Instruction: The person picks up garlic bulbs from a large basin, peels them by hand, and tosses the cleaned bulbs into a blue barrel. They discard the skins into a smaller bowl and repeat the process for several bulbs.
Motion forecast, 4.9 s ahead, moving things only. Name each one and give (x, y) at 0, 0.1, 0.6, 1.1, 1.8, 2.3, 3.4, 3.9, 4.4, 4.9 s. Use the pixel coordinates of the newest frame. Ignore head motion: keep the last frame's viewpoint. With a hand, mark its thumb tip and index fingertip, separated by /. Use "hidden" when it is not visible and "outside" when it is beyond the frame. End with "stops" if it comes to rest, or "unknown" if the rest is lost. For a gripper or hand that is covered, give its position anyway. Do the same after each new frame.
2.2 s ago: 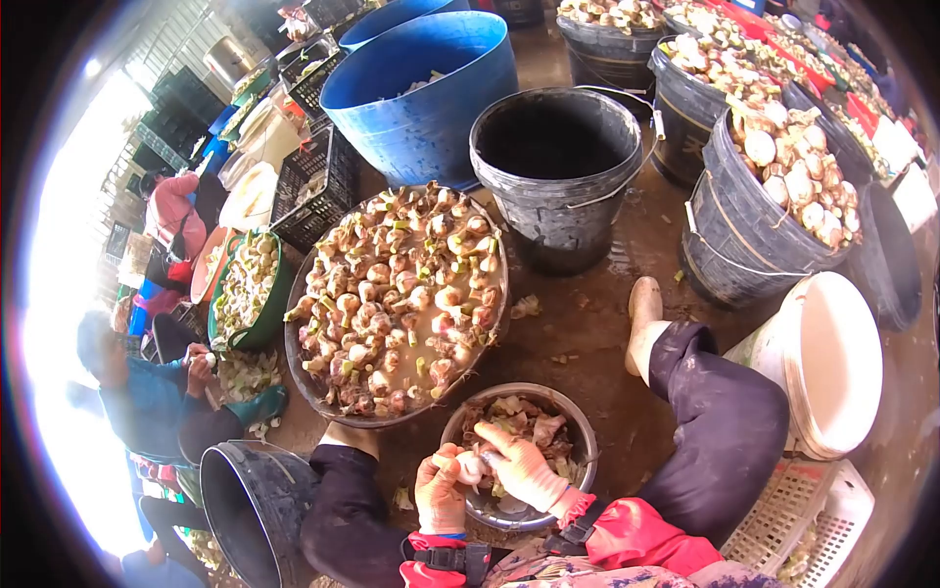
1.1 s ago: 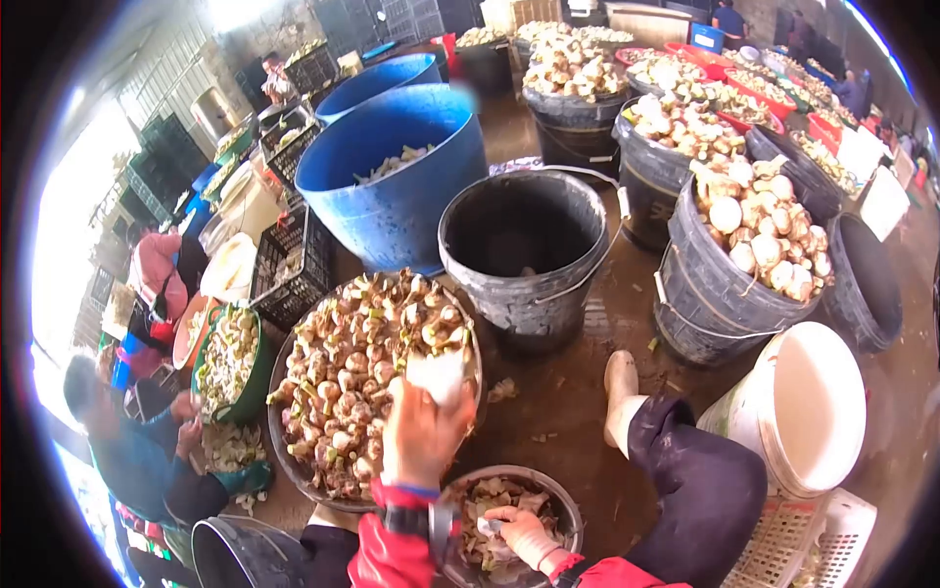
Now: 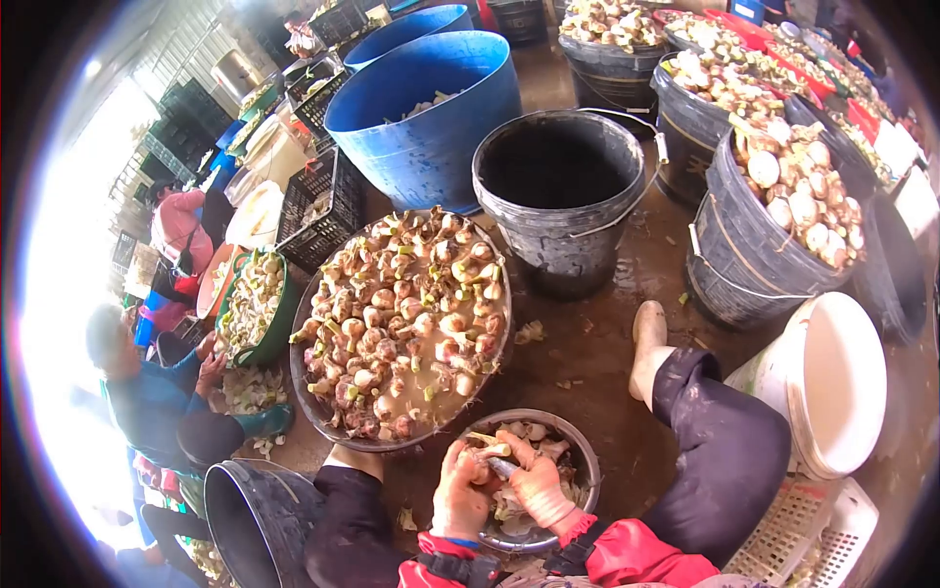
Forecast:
garlic bulb: (476, 463) (480, 470) (483, 478) (461, 483) (449, 503) (467, 495) (455, 499) (443, 492) (370, 90) hidden
small peeling knife: (501, 466) (507, 468) (511, 475) (493, 496) (537, 452) (496, 487) (501, 486) (497, 479) (499, 482) (503, 474)
left hand: (467, 466)/(463, 444) (490, 480)/(466, 457) (444, 472)/(475, 467) (414, 448)/(429, 445) (429, 487)/(448, 478) (480, 483)/(461, 487) (428, 481)/(445, 482) (412, 482)/(435, 481) (373, 204)/(390, 213) (451, 394)/(451, 384)
right hand: (498, 468)/(497, 438) (503, 467)/(504, 438) (510, 474)/(500, 445) (489, 504)/(481, 492) (534, 459)/(531, 453) (495, 485)/(483, 463) (508, 488)/(492, 463) (521, 495)/(505, 485) (502, 482)/(494, 468) (503, 480)/(495, 483)

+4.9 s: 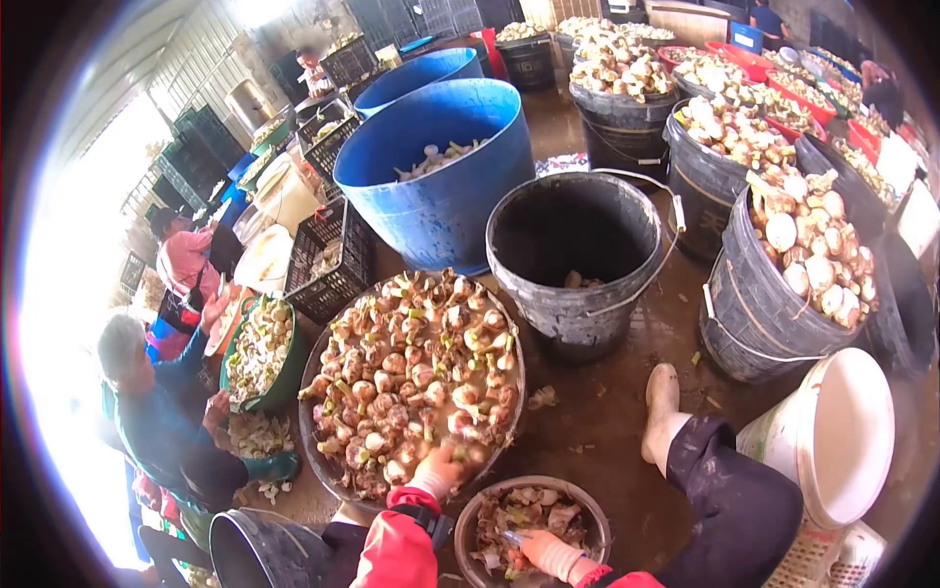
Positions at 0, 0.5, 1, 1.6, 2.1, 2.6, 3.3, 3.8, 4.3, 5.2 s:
garlic bulb: (463, 453) (493, 551) (491, 561) (493, 561) (498, 561) (492, 566) (473, 566) (485, 579) (485, 563) (487, 582)
small peeling knife: (514, 538) (516, 541) (509, 555) (518, 549) (518, 546) (511, 546) (506, 561) (511, 553) (511, 558) hidden
left hand: (464, 464)/(464, 453) (480, 554)/(480, 541) (509, 566)/(482, 544) (476, 571)/(456, 538) (519, 568)/(485, 542) (479, 576)/(505, 557) (486, 578)/(463, 543) outside/(483, 560) (479, 566)/(466, 553) (487, 581)/(481, 566)
right hand: (515, 544)/(507, 546) (510, 540)/(502, 524) (502, 552)/(497, 528) (505, 551)/(498, 528) (509, 546)/(501, 525) (513, 551)/(499, 530) (500, 556)/(491, 546) (510, 554)/(503, 535) (506, 555)/(497, 539) (502, 548)/(493, 533)

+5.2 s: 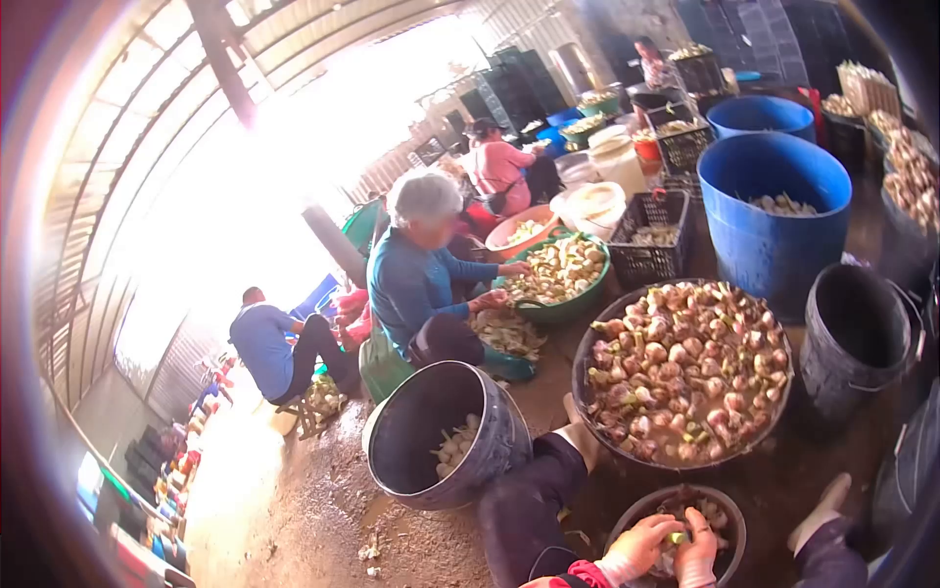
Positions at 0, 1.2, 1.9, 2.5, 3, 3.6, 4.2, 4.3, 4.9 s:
garlic bulb: (671, 541) (779, 283) hidden hidden hidden hidden hidden hidden hidden
garlic bulb: hidden hidden (730, 418) (685, 533) (680, 520) (689, 508) (659, 519) (665, 528) (677, 518)
small peeling knife: hidden hidden (709, 522) (700, 534) (702, 529) (688, 528) (696, 545) (690, 538) (726, 526)
left hand: (671, 541)/(680, 525) (768, 298)/(770, 297) (727, 417)/(732, 405) (690, 552)/(697, 514) (668, 499)/(679, 501) (689, 498)/(674, 482) (653, 492)/(665, 499) (666, 508)/(671, 504) (660, 492)/(670, 501)
right hand: (685, 529)/(689, 513) (695, 526)/(695, 520) (710, 516)/(710, 512) (697, 529)/(707, 508) (700, 526)/(700, 510) (677, 539)/(678, 527) (698, 545)/(707, 522) (692, 540)/(702, 511) (730, 518)/(731, 497)

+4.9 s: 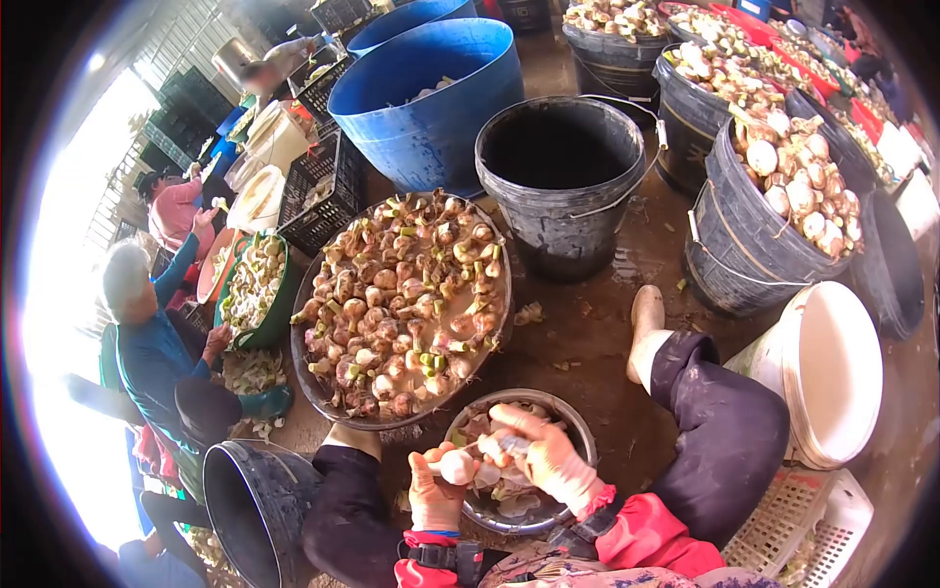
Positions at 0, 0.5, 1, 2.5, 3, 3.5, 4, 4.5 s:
garlic bulb: hidden hidden hidden (472, 443) (486, 464) (471, 461) stops
small peeling knife: (513, 444) (489, 464) (510, 444) (498, 447) (501, 458) (497, 453) (506, 445) (488, 466)
left hand: (414, 458)/(436, 456) (424, 454)/(437, 446) (445, 457)/(450, 447) (493, 457)/(463, 420) (494, 472)/(481, 447) (447, 460)/(460, 447) (442, 446)/(476, 437) (449, 448)/(453, 440)
right hand: (507, 437)/(494, 414) (487, 464)/(481, 437) (510, 447)/(500, 420) (496, 443)/(484, 427) (497, 454)/(491, 428) (493, 451)/(482, 432) (500, 447)/(493, 430) (480, 462)/(474, 442)

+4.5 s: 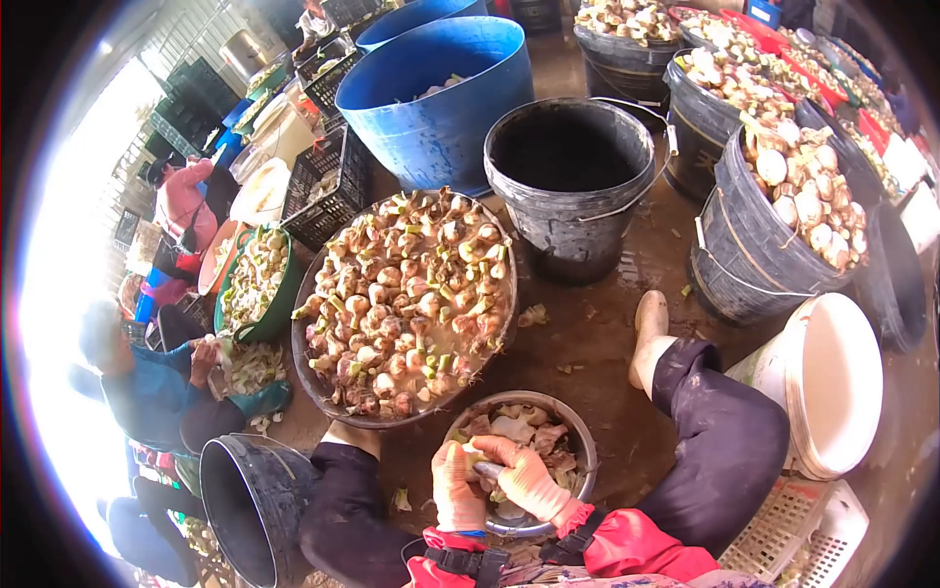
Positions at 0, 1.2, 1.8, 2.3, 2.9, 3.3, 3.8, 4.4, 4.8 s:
garlic bulb: (468, 463) (477, 471) (511, 180) hidden hidden hidden hidden hidden hidden
garlic bulb: hidden hidden hidden (465, 319) (479, 466) (481, 471) (471, 466) (476, 456) (470, 456)
small peeling knife: (489, 469) (517, 437) (495, 475) (504, 446) (495, 465) (494, 463) (496, 461) (508, 446) (506, 452)
left hand: (450, 450)/(454, 441) (455, 462)/(470, 450) (465, 221)/(487, 220) (471, 326)/(470, 315) (500, 477)/(469, 443) (497, 477)/(473, 444) (443, 465)/(459, 450) (452, 437)/(492, 446) (464, 462)/(468, 441)
right hand: (481, 465)/(475, 445) (521, 427)/(516, 412) (495, 475)/(482, 466) (511, 447)/(499, 435) (491, 461)/(483, 439) (489, 460)/(482, 434) (488, 459)/(477, 442) (505, 444)/(493, 426) (500, 446)/(494, 432)

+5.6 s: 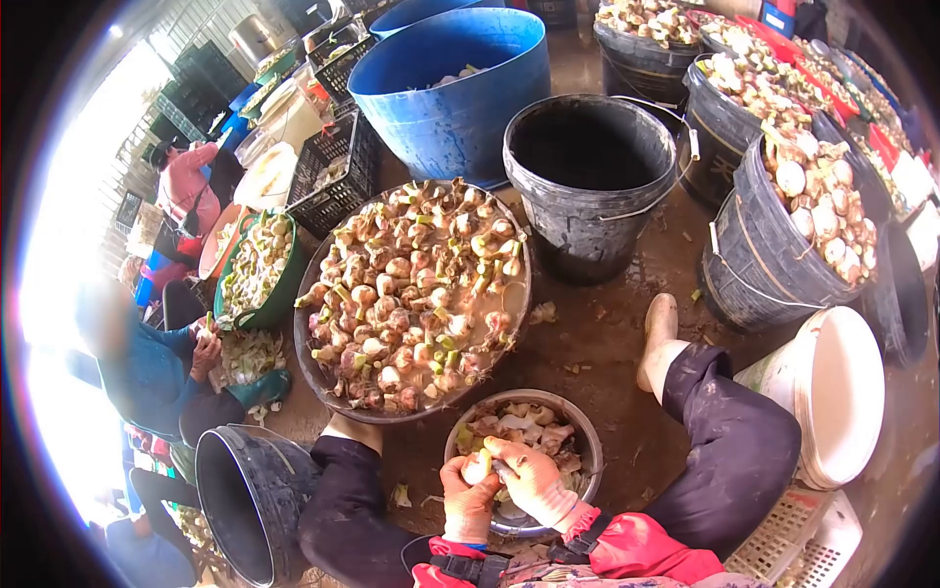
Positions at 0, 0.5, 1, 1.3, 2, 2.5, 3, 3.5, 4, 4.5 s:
garlic bulb: (476, 469) (479, 468) (487, 474) (468, 470) (473, 459) (491, 494) (481, 482) (475, 471) (489, 470) (427, 466)
small peeling knife: (502, 469) (503, 463) (510, 460) (506, 463) (512, 451) (538, 433) (507, 466) (499, 471) (517, 453) (535, 436)
left hand: (493, 477)/(469, 458) (496, 476)/(489, 459) (503, 478)/(471, 448) (445, 469)/(468, 452) (443, 443)/(484, 450) (489, 512)/(492, 466) (458, 470)/(475, 460) (492, 479)/(468, 469) (485, 485)/(473, 470) (403, 471)/(418, 465)
right hand: (497, 466)/(488, 443) (496, 463)/(493, 433) (503, 457)/(496, 426) (500, 462)/(486, 446) (504, 445)/(497, 441) (523, 429)/(526, 414) (501, 461)/(493, 440) (494, 471)/(490, 436) (510, 449)/(507, 426) (537, 435)/(531, 420)

